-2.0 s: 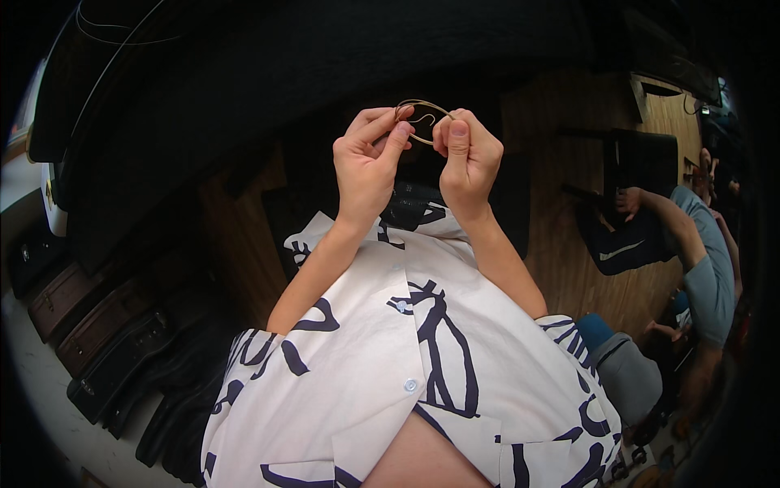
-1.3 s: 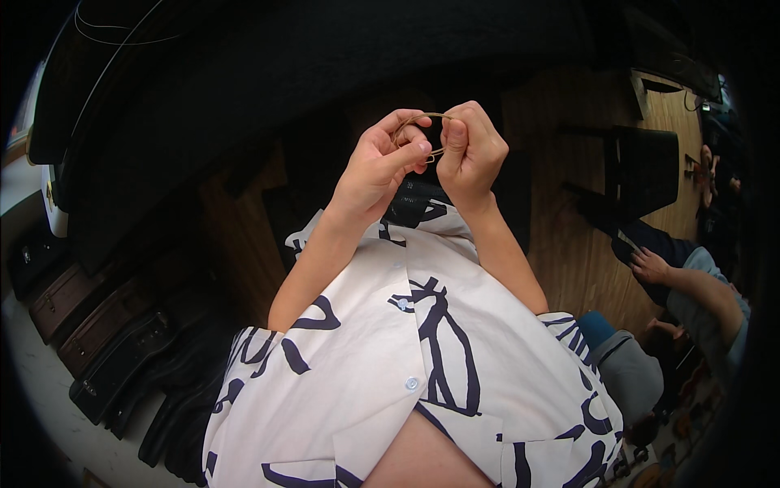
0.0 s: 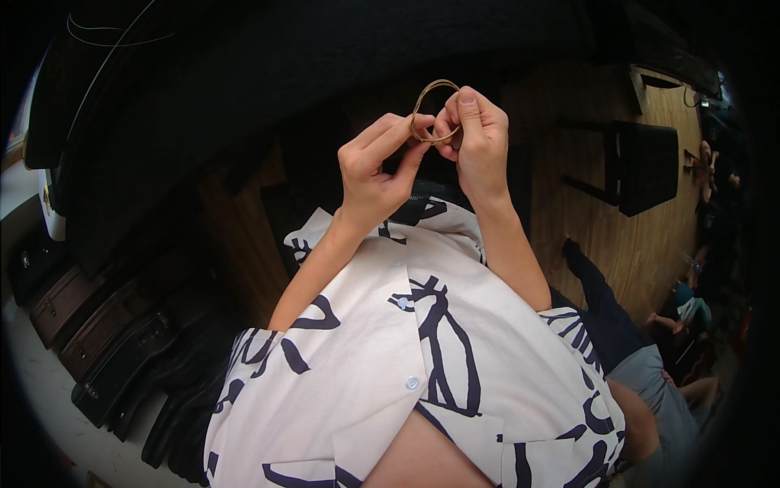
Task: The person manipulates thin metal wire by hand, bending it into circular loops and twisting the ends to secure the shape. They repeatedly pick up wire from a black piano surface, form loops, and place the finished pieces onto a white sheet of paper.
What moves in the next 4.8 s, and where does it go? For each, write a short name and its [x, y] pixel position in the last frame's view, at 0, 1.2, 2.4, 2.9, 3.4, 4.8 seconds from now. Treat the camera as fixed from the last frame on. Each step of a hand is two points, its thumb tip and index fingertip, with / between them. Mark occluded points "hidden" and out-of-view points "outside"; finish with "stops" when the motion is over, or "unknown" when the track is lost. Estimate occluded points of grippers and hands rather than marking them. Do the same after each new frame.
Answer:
brass wire coil: [438, 111] [407, 98] [415, 90] [419, 88] [421, 115] [421, 147]
left hand: [425, 142]/[430, 119] [390, 111]/[399, 105] [384, 112]/[397, 102] [376, 105]/[393, 109] [397, 121]/[399, 106] [410, 136]/[411, 127]
right hand: [466, 86]/[453, 124] [432, 107]/[421, 111] [423, 105]/[431, 95] [424, 107]/[436, 108] [411, 124]/[420, 104] [426, 125]/[429, 122]

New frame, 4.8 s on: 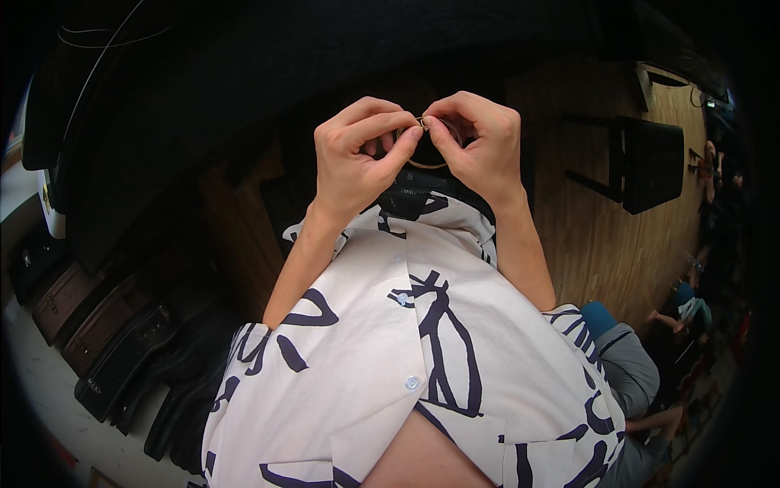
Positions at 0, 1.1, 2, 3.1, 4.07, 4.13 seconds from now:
brass wire coil: [427, 143] [423, 149] [412, 151] [382, 164] [441, 111] [458, 102]
left hand: [416, 131]/[417, 122] [415, 125]/[412, 118] [398, 140]/[399, 129] [366, 154]/[369, 135] [419, 106]/[415, 102] [435, 94]/[433, 88]
right hand: [432, 119]/[435, 116] [423, 124]/[431, 128] [408, 119]/[410, 121] [372, 129]/[378, 125] [450, 111]/[450, 101] [468, 103]/[467, 97]

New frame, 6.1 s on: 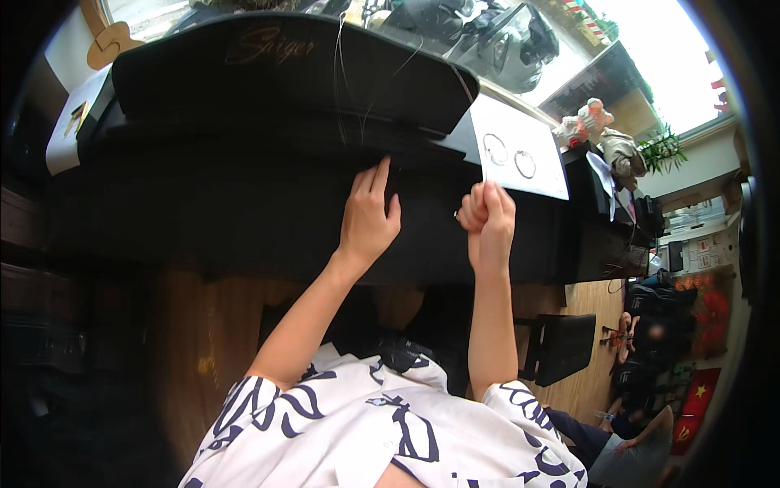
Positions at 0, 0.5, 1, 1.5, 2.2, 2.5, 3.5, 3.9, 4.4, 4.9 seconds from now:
copper wire: [459, 212] [419, 232] [428, 260] [432, 283] [473, 240] [401, 321] [474, 330] [468, 318] [489, 304] [481, 257]
left hand: [393, 195]/[389, 160] [389, 196]/[384, 160] [386, 191]/[386, 164] [477, 192]/[479, 195] [529, 65]/[538, 62] [310, 127]/[329, 141] [467, 332]/[473, 325] [460, 307]/[462, 305] [457, 329]/[460, 328] [478, 325]/[480, 317]
right hand: [489, 178]/[484, 207] [486, 291]/[484, 311] [502, 332]/[497, 340] [459, 363]/[474, 357] [428, 374]/[435, 379] [490, 344]/[480, 358] [486, 329]/[479, 350] [473, 338]/[456, 357] [483, 307]/[468, 308] [486, 352]/[467, 369]

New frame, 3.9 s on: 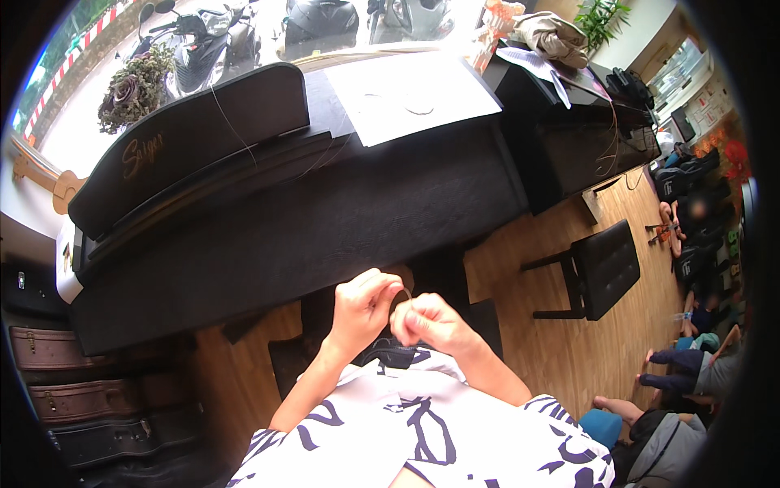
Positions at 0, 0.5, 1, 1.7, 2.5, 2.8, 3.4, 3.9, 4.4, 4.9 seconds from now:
copper wire: [406, 295] [432, 269] [376, 227] [450, 287] [435, 339] [434, 331] [444, 327] [438, 307] [431, 305] [435, 282]
left hand: [398, 285]/[398, 282] [410, 309]/[412, 307] [414, 299]/[410, 291] [418, 313]/[420, 308] [428, 320]/[422, 312] [421, 301]/[421, 301] [421, 306]/[434, 332] [425, 297]/[419, 327] [424, 295]/[417, 326] [417, 295]/[421, 291]
right hand: [409, 316]/[408, 341] [414, 278]/[406, 283] [424, 329]/[419, 353] [423, 298]/[411, 296] [437, 361]/[431, 378] [436, 365]/[425, 379] [466, 341]/[464, 370] [456, 293]/[469, 325] [454, 301]/[461, 332] [448, 294]/[413, 303]

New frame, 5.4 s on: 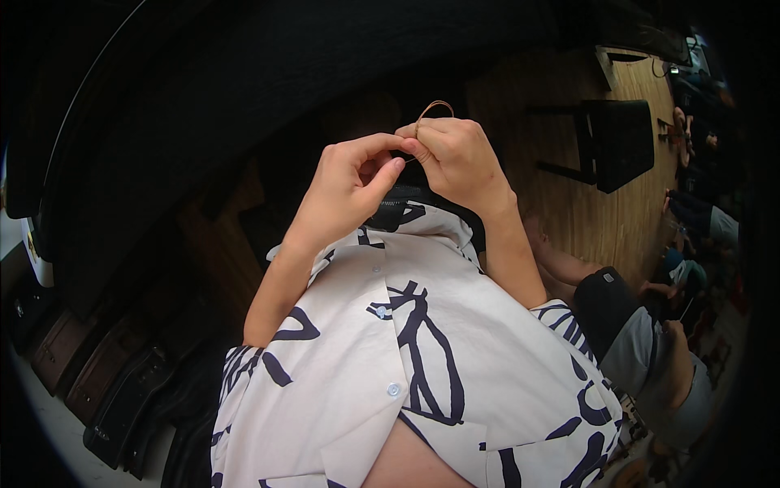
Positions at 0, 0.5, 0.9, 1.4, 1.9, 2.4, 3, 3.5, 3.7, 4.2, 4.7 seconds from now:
copper wire: [434, 117] [389, 175] [392, 184] [435, 159] [448, 134] [422, 141] [436, 144] [431, 140] [443, 132] [422, 149] [427, 143]
left hand: [400, 161]/[411, 152] [369, 150]/[395, 158] [366, 146]/[367, 126] [406, 167]/[410, 143] [407, 178]/[412, 163] [371, 145]/[376, 132] [418, 186]/[415, 160] [423, 177]/[417, 135] [407, 175]/[410, 141] [381, 135]/[380, 126] [404, 161]/[403, 148]
right hand: [405, 140]/[412, 144] [392, 212]/[403, 227] [416, 210]/[428, 237] [478, 194]/[429, 230] [512, 130]/[497, 190] [481, 122]/[502, 175] [481, 127]/[484, 182] [465, 146]/[470, 183] [493, 129]/[496, 169] [468, 122]/[481, 164] [473, 117]/[483, 160]

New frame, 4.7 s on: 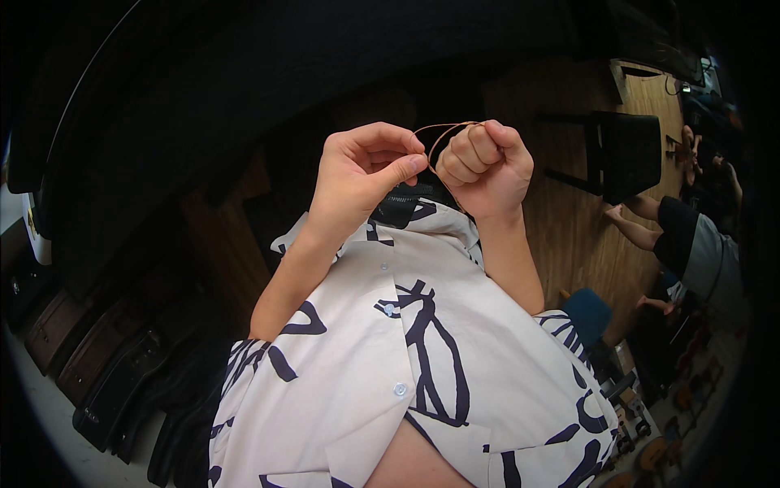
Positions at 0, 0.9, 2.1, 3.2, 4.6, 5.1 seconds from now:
copper wire: [445, 143] [439, 139] [419, 118] [421, 131] [426, 106] [429, 100]
left hand: [421, 159]/[420, 146] [436, 166]/[433, 147] [398, 135]/[382, 120] [409, 155]/[413, 143] [419, 154]/[424, 144] [367, 123]/[369, 97]
right hand: [493, 120]/[499, 164] [477, 125]/[474, 164] [439, 128]/[432, 133] [452, 124]/[443, 146] [453, 119]/[435, 124] [449, 119]/[429, 119]

